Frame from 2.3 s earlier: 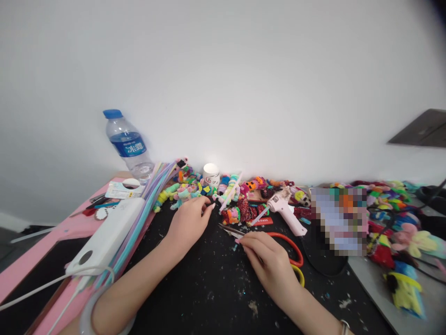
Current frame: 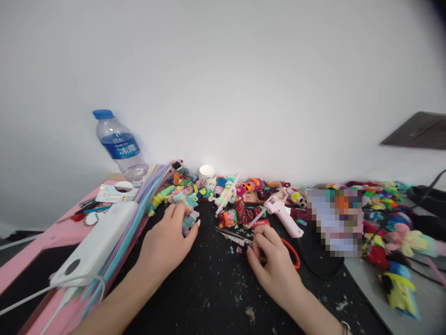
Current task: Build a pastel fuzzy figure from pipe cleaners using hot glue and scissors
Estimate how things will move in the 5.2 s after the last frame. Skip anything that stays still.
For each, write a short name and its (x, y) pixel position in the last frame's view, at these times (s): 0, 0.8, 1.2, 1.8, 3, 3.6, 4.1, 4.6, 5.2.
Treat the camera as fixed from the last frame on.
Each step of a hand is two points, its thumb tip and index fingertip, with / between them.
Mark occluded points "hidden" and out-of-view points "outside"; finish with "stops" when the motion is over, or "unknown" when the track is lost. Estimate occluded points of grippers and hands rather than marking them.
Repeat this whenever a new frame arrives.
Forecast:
pastel pipe cleaner figure: (189, 221) (187, 216) (209, 217) (219, 234) (219, 233) (218, 234) (204, 222) (204, 221) (207, 223)
pink hot glue gun: (279, 207) (282, 205) (305, 207) (270, 252) (272, 249) (271, 248) (291, 211) (289, 208) (288, 210)
left hand: (195, 221)/(190, 216) (188, 221)/(185, 229) (210, 222)/(214, 222) (226, 242)/(225, 240) (222, 238)/(226, 233) (222, 239)/(227, 237) (209, 226)/(212, 221) (208, 225)/(210, 220) (211, 228)/(214, 226)
right hand: (252, 247)/(259, 259) (287, 221)/(291, 204) (288, 219)/(288, 215) (256, 258)/(256, 261) (258, 255)/(260, 260) (257, 254)/(259, 262) (284, 220)/(290, 206) (289, 217)/(292, 205) (249, 248)/(242, 251)

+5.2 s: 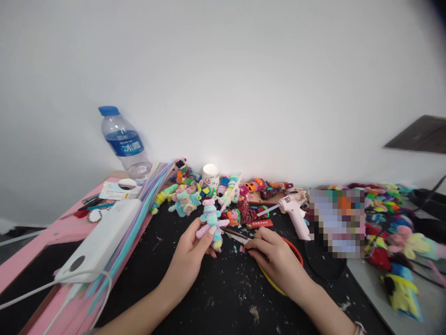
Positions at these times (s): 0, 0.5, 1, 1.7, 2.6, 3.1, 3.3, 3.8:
pastel pipe cleaner figure: (212, 222) (215, 225) (217, 227) (228, 238) (239, 254) stops
left hand: (216, 227)/(218, 225) (220, 229)/(222, 228) (221, 230)/(223, 227) (231, 243)/(235, 239) (242, 262)/(242, 265) stops

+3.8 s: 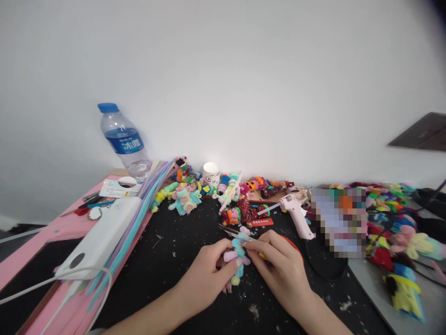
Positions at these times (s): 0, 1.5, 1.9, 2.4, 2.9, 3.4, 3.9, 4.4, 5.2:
pastel pipe cleaner figure: (239, 253) (223, 231) (235, 246) (237, 248) (235, 244) (237, 249) (231, 238) (222, 229) (212, 223)
left hand: (244, 259)/(241, 264) (227, 235)/(228, 235) (239, 251)/(240, 253) (240, 252)/(241, 255) (237, 248)/(240, 251) (241, 254)/(243, 257) (234, 242)/(240, 238) (218, 226)/(225, 231) (211, 218)/(215, 226)
right hand: (252, 250)/(244, 248) (255, 242)/(249, 244) (257, 245)/(250, 246) (254, 244)/(247, 246) (256, 243)/(250, 241) (254, 245)/(246, 245) (268, 240)/(261, 234) (269, 239)/(261, 237) (264, 235)/(257, 232)

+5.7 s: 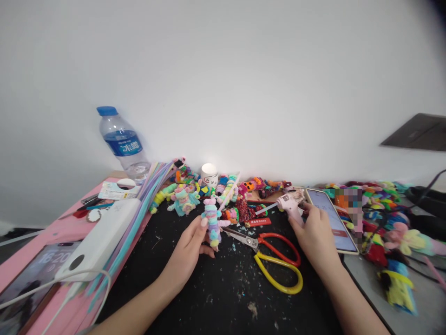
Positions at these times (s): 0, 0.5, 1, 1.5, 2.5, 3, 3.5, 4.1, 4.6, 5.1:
pastel pipe cleaner figure: (213, 222) (216, 223) (221, 229) (222, 231) (217, 226) (217, 224) (216, 223) (218, 225) (218, 226) (225, 234)
pink hot glue gun: (291, 207) (301, 205) (277, 240) (271, 243) (281, 211) (275, 212) stops
left hand: (210, 220)/(216, 229) (225, 235)/(222, 226) (229, 242)/(225, 234) (232, 245)/(228, 236) (227, 238)/(223, 231) (226, 237)/(222, 229) (225, 236)/(220, 229) (228, 237)/(223, 229) (227, 238)/(223, 230) (233, 248)/(228, 240)
right hand: (291, 216)/(303, 203) (295, 215)/(302, 210) (267, 249)/(268, 253) (264, 253)/(267, 261) (280, 222)/(281, 215) (277, 220)/(281, 204) (243, 248)/(237, 247) (239, 245)/(233, 245) (240, 245)/(236, 249) (250, 249)/(242, 249)

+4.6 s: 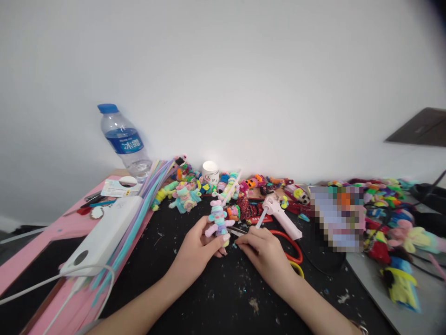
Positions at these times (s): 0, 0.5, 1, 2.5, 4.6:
pastel pipe cleaner figure: (219, 222) (226, 230) (237, 242) (234, 241) (211, 218)
left hand: (228, 234)/(224, 226) (234, 244)/(229, 237) (243, 261)/(239, 249) (242, 254)/(238, 247) (224, 227)/(219, 215)
right hand: (241, 241)/(237, 246) (251, 246)/(243, 246) (252, 245)/(244, 239) (248, 246)/(239, 242) unknown

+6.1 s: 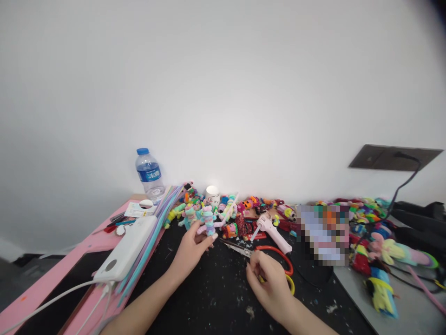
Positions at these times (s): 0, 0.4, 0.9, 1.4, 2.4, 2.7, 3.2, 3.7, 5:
light pink pipe cleaner: (229, 209) (229, 209) (229, 209) (231, 208) (277, 263) (277, 267) (274, 263) (260, 263) (263, 252)
left hand: (216, 233)/(212, 225) (206, 230)/(203, 221) (205, 225)/(204, 211) (224, 224)/(225, 224) (233, 259)/(238, 252) (239, 256)/(238, 258) (239, 257)/(233, 269) (246, 292)/(240, 294) (238, 268)/(235, 278)
right hand: (251, 265)/(253, 276) (251, 265)/(254, 275) (249, 266)/(254, 276) (249, 269)/(253, 280) (252, 253)/(255, 273) (245, 258)/(246, 272) (247, 259)/(251, 276) (240, 271)/(243, 291) (244, 259)/(245, 273)

